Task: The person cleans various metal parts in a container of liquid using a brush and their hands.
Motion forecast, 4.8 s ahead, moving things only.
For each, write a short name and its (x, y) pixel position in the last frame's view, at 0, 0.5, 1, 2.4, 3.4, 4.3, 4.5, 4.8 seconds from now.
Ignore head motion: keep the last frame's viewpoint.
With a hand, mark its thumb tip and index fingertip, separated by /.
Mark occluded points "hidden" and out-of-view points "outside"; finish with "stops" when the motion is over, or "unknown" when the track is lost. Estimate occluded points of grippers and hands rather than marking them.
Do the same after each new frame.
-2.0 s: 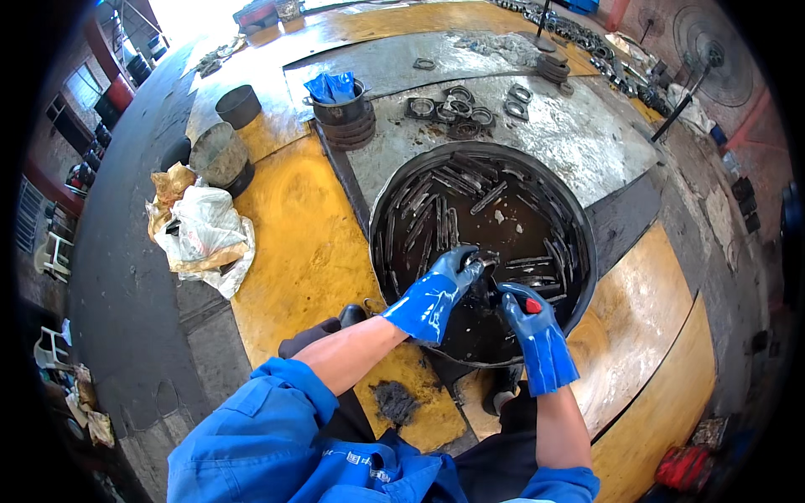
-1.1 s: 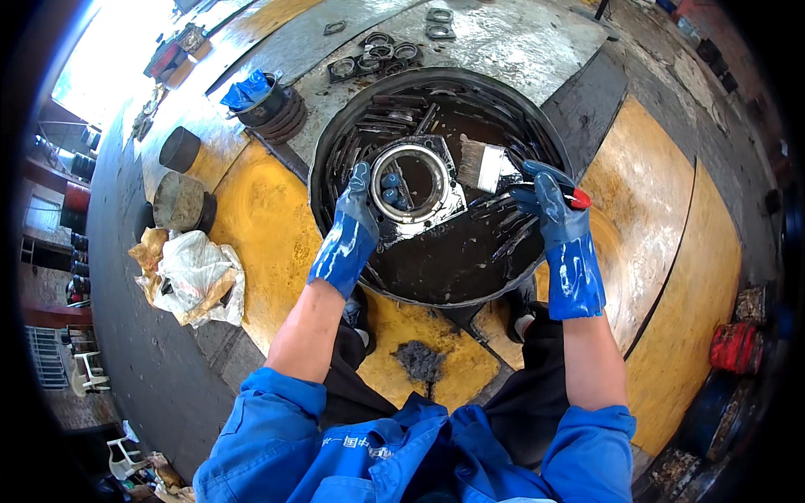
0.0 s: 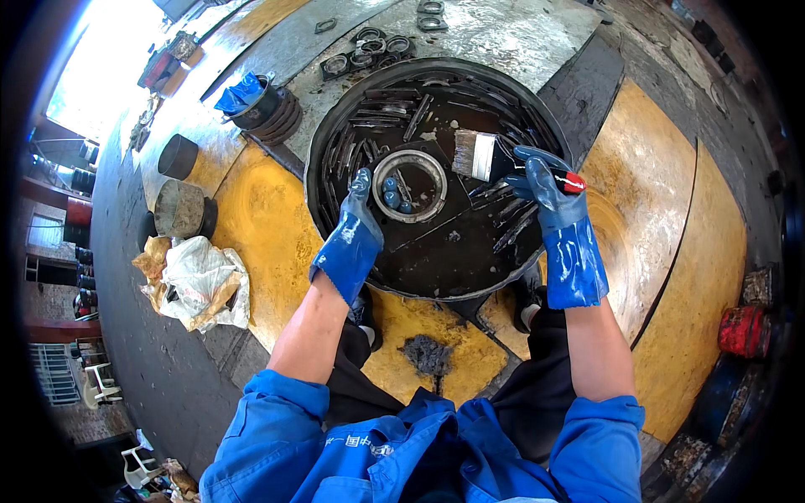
paintbrush with red-tipped handle: (508, 162) (507, 162) (506, 166) (491, 197) (501, 188) (502, 181) (499, 177) (507, 180)
square metal bearing housing: (410, 186) (411, 188) (412, 190) (416, 179) (377, 67) (416, 55) stops
left hand: (366, 170)/(383, 170) (367, 170)/(383, 171) (366, 171)/(386, 172) (368, 165)/(386, 162) (346, 79)/(354, 70) (406, 193)/(416, 206) (407, 184)/(430, 194) (411, 179)/(419, 188)
right hand: (531, 159)/(521, 151) (529, 159)/(519, 151) (524, 161)/(516, 154) (502, 195)/(496, 187) (509, 190)/(506, 181) (510, 180)/(507, 170) (516, 179)/(512, 169) (516, 177)/(513, 168)

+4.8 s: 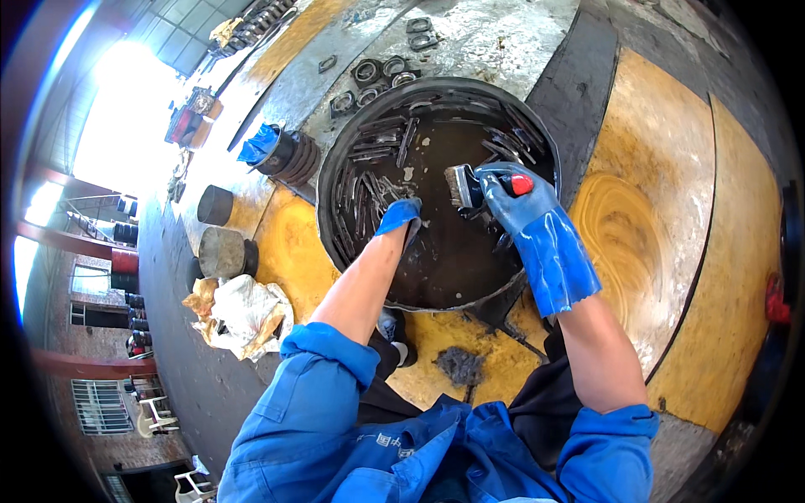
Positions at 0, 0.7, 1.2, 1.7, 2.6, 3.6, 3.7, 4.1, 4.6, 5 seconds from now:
paintbrush with red-tipped handle: (481, 186) (454, 213) (438, 247) (441, 253) (452, 245) (445, 267) (437, 257) (447, 216) (458, 217) (443, 202)
square metal bearing housing: hidden (416, 223) (419, 232) (423, 243) (421, 249) (420, 251) (416, 252) (427, 229) (422, 240) (422, 227)
left hand: (416, 199)/(426, 206) (410, 231)/(412, 235) (413, 239)/(409, 243) (421, 236)/(415, 246) (411, 233)/(414, 243) (403, 232)/(416, 244) (402, 229)/(413, 245) (412, 227)/(415, 239) (411, 230)/(415, 234) (401, 218)/(409, 220)
right hand: (488, 182)/(486, 173) (456, 204)/(462, 204) (437, 249)/(443, 248) (443, 255)/(442, 248) (446, 238)/(444, 243) (438, 270)/(439, 264) (434, 259)/(433, 251) (445, 214)/(443, 213) (452, 217)/(455, 220) (449, 201)/(444, 195)

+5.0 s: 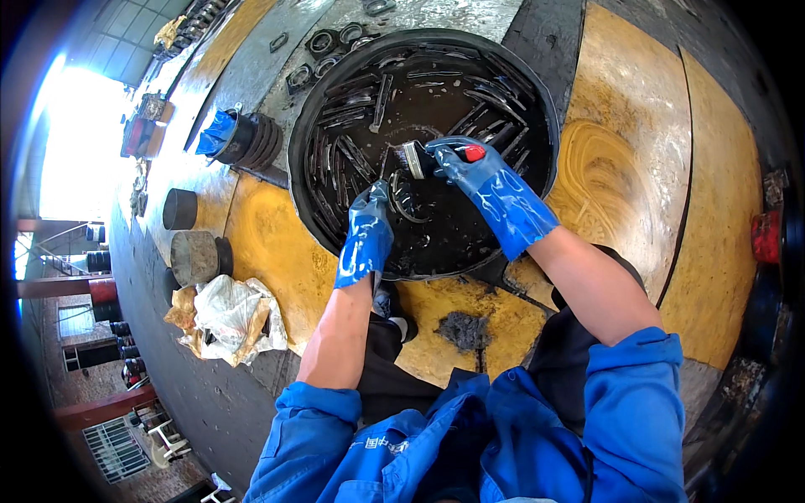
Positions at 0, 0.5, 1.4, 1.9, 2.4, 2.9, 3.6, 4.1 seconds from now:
paintbrush with red-tipped handle: (433, 157) (435, 168) (447, 138) (453, 159) (458, 166) (432, 215) (420, 177) (439, 166)
square metal bearing housing: (409, 189) (416, 187) (409, 187) (383, 168) (399, 178) (395, 194) (400, 200) hidden
left hand: (384, 182)/(393, 184) (369, 179)/(382, 182) (372, 187)/(373, 180) (335, 169)/(355, 163) (352, 181)/(370, 179) (376, 189)/(397, 188) (399, 197)/(406, 203) (408, 201)/(407, 202)
right hand: (439, 156)/(432, 150) (434, 172)/(426, 164) (455, 135)/(446, 129) (458, 149)/(450, 148) (460, 162)/(456, 161) (438, 216)/(438, 214) (415, 167)/(414, 169) (428, 161)/(425, 162)

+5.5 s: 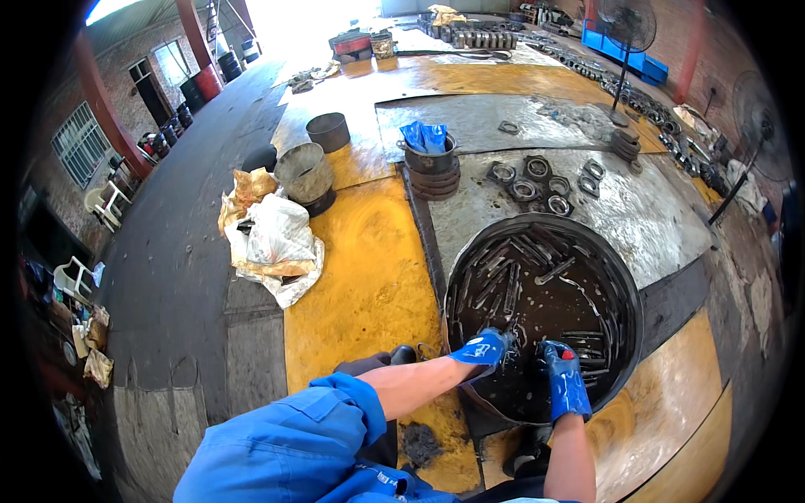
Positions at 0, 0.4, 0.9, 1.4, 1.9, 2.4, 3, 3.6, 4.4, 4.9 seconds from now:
paintbrush with red-tipped handle: (550, 353) (555, 356) (544, 365) (575, 351) (551, 370) (536, 373) (547, 346) (551, 360) (572, 356) (542, 378)
square metal bearing housing: (516, 346) (522, 338) (515, 340) (531, 353) (522, 344) (515, 347) (510, 350) (510, 326) (526, 359) (511, 376)
left hand: (508, 338)/(504, 341) (511, 326)/(509, 332) (516, 320)/(518, 328) (518, 336)/(521, 343) (510, 327)/(515, 333) (519, 331)/(512, 340) (510, 326)/(502, 345) (491, 288)/(497, 306) (523, 341)/(519, 341) (497, 375)/(511, 371)
right hand: (546, 347)/(543, 343) (555, 354)/(553, 350) (557, 369)/(554, 361) (580, 355)/(579, 348) (556, 366)/(555, 360) (536, 373)/(533, 369) (558, 340)/(551, 335) (564, 355)/(557, 351) (578, 355)/(576, 351) (544, 371)/(542, 367)

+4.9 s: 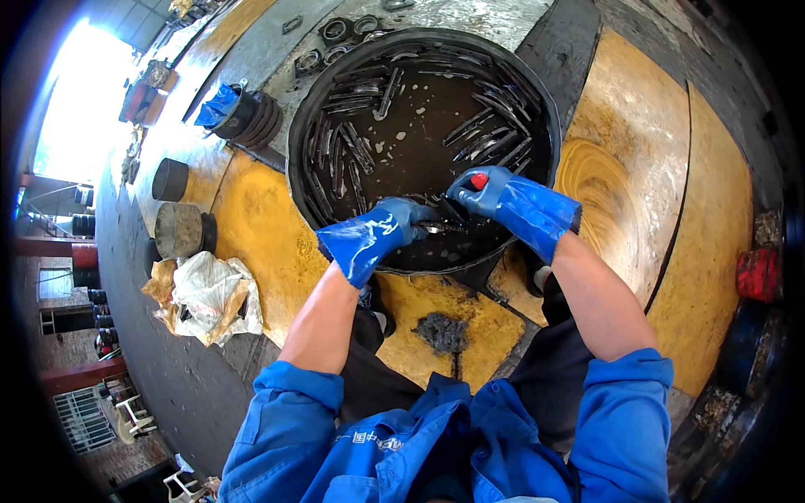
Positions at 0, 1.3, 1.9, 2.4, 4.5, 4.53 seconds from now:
paintbrush with red-tipped handle: (462, 201) (433, 219) (437, 212) (435, 202) (447, 211) (449, 207)
square metal bearing housing: (435, 223) (423, 198) (417, 192) (420, 195) (432, 174) (434, 172)
left hand: (420, 234)/(432, 217) (421, 192)/(416, 185) (412, 187)/(412, 185) (410, 192)/(408, 190) (434, 192)/(434, 191) (436, 190)/(437, 190)
right hand: (456, 195)/(453, 192) (431, 222)/(432, 220) (439, 217)/(430, 209) (431, 211)/(433, 212) (459, 217)/(440, 212) (461, 213)/(442, 210)

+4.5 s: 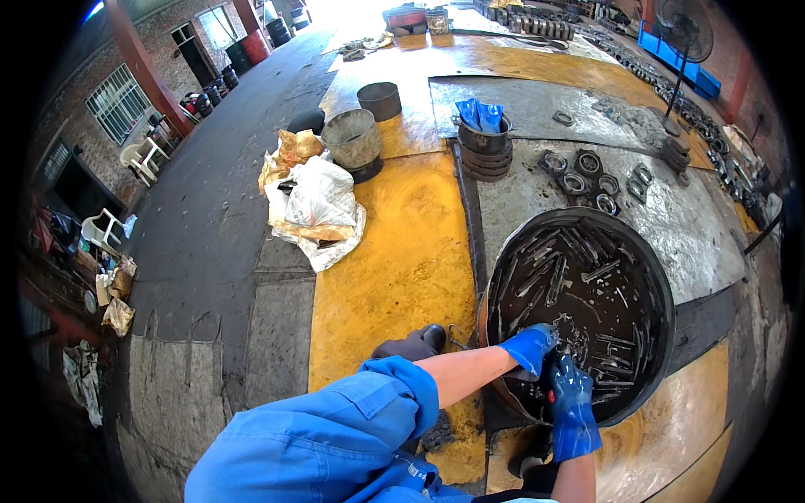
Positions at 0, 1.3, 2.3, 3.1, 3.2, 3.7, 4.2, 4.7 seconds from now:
paintbrush with red-tipped handle: (557, 373) (560, 371) (560, 378) (566, 368) (562, 365) (555, 374) (559, 376) (574, 356)
square metal bearing housing: (563, 340) (554, 351) (558, 355) (563, 351) (560, 351) (556, 349) (560, 348) (563, 318)
left hand: (552, 351)/(552, 351) (539, 353)/(545, 340) (560, 344)/(555, 345) (560, 350)/(556, 352) (558, 351)/(553, 349) (558, 353)/(547, 349) (562, 346)/(553, 348) (552, 306)/(551, 307)
right hand: (558, 384)/(553, 370) (582, 364)/(575, 357) (555, 374)/(554, 368) (560, 378)/(564, 362) (558, 376)/(561, 364) (548, 377)/(549, 369) (560, 383)/(561, 363) (580, 359)/(578, 353)

